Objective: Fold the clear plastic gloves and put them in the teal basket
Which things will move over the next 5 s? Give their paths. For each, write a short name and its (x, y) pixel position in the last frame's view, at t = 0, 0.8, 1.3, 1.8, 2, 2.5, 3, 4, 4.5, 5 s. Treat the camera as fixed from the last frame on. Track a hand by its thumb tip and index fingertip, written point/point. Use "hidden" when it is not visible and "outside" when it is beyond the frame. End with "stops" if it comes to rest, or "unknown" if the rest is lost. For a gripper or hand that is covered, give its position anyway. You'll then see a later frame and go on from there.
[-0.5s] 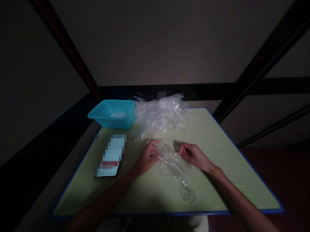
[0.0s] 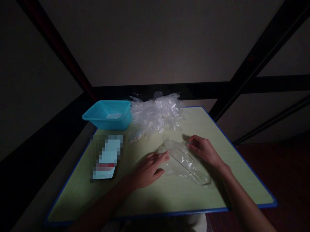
clear plastic glove: (180, 161) (176, 164) (179, 169) (177, 174) (176, 176) (176, 175) (173, 178) (168, 178) (170, 149) (178, 157)
left hand: (162, 171)/(171, 153) (166, 166)/(173, 156) unknown
right hand: (188, 144)/(188, 144) (196, 157)/(195, 154) (208, 173)/(203, 154) (176, 148)/(175, 144) (174, 150)/(171, 143) (189, 142)/(186, 139) (163, 168)/(159, 148) (161, 156)/(159, 153) (184, 129)/(186, 129) (205, 174)/(201, 180)

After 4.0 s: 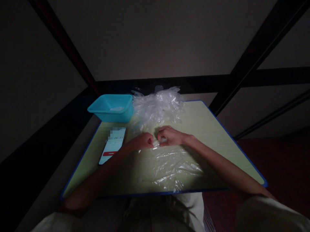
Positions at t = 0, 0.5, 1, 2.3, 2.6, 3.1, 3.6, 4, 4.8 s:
clear plastic glove: (168, 164) (169, 137) (177, 143) (167, 157) (166, 157) (167, 156) (174, 154) stops
left hand: (151, 143)/(150, 146) (150, 120)/(150, 123) (155, 149)/(154, 155) (144, 170)/(148, 171) (144, 170)/(147, 172) (141, 171)/(149, 168) (175, 207)/(181, 174) (173, 210)/(181, 176) (174, 211)/(182, 179)
right hand: (161, 145)/(159, 143) (183, 119)/(185, 119) (200, 156)/(197, 161) (184, 172)/(187, 176) (182, 165)/(188, 168) (185, 155)/(186, 154) (186, 190)/(178, 169) (187, 198)/(181, 170) (180, 184)/(177, 156)

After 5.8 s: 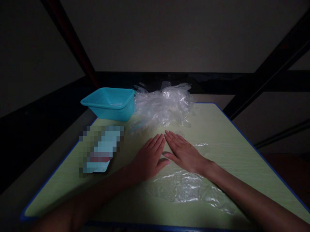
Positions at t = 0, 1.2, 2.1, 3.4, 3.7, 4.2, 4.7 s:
left hand: (169, 161)/(166, 141) (160, 154)/(162, 152) (159, 153)/(161, 152) (154, 149)/(156, 149) (154, 149)/(157, 148) (163, 154)/(168, 149) (163, 154)/(166, 150)
right hand: (163, 155)/(163, 136) (175, 136)/(178, 134) (177, 135)/(178, 136) (179, 162)/(183, 166) (181, 159)/(182, 162) (179, 155)/(169, 152) (181, 158)/(173, 158)

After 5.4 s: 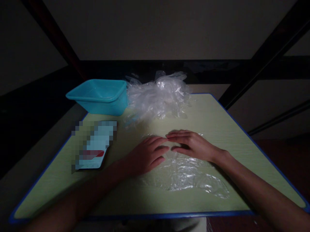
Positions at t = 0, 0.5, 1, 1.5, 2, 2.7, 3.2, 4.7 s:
clear plastic glove: (177, 168) (177, 168) (177, 168) (177, 168) (178, 165) (178, 164) (180, 164) (178, 161)
left hand: (164, 157)/(169, 150) (164, 163)/(169, 151) (160, 174)/(169, 150) (160, 176)/(169, 149) (157, 155)/(161, 134) (154, 155)/(158, 134) (162, 174)/(170, 149) (155, 176)/(163, 155)
right hand: (171, 151)/(164, 142) (174, 163)/(164, 141) (175, 164)/(164, 139) (175, 161)/(165, 138) (188, 131)/(184, 133) (190, 129)/(189, 132) (191, 127)/(186, 128) (167, 222)/(155, 193)

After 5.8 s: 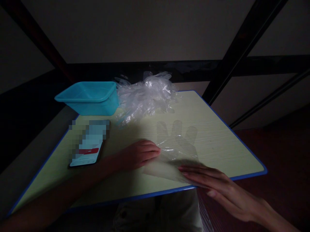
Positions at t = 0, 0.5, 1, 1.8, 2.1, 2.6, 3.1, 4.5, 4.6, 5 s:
clear plastic glove: (172, 153) (176, 153) (179, 140) (181, 138) (180, 139) stops
left hand: (155, 159)/(162, 157) (157, 154)/(161, 158) (158, 146)/(155, 152) (159, 144)/(159, 149) (159, 143)/(161, 150) (161, 142)/(161, 148) (162, 140)/(162, 138) (160, 146)/(160, 129) stops
right hand: (204, 194)/(182, 175) (205, 172)/(183, 165) (196, 126)/(177, 131) (188, 135)/(177, 138) (184, 135)/(172, 138) (191, 135)/(179, 133) (196, 135)/(198, 124) (196, 154)/(206, 130) (196, 153)/(205, 129) (197, 153)/(203, 132)

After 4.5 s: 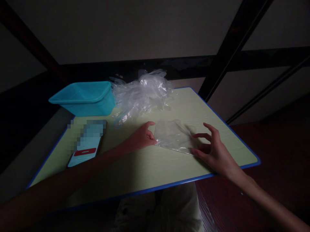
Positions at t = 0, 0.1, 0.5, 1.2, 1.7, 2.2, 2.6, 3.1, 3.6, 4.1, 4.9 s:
clear plastic glove: (174, 137) (174, 137) (175, 137) (178, 136) (171, 140) (171, 139) (171, 139) (171, 139) (171, 138) (180, 145) (160, 144)
left hand: (157, 143)/(156, 126) (156, 143)/(156, 126) (155, 142)/(158, 126) (176, 167)/(181, 144) (168, 175)/(176, 147) (168, 175)/(175, 147) (165, 170)/(172, 144) (155, 154)/(160, 149) (156, 151)/(160, 147) (150, 141)/(155, 143) (147, 128)/(146, 132)
right hand: (191, 149)/(201, 125) (191, 147)/(200, 125) (192, 148)/(197, 127) (199, 142)/(196, 136) (192, 150)/(186, 140) (176, 182)/(175, 149) (179, 183)/(178, 152) (190, 162)/(179, 161) (189, 157)/(182, 158) (205, 147)/(200, 148) (175, 132)/(179, 134)

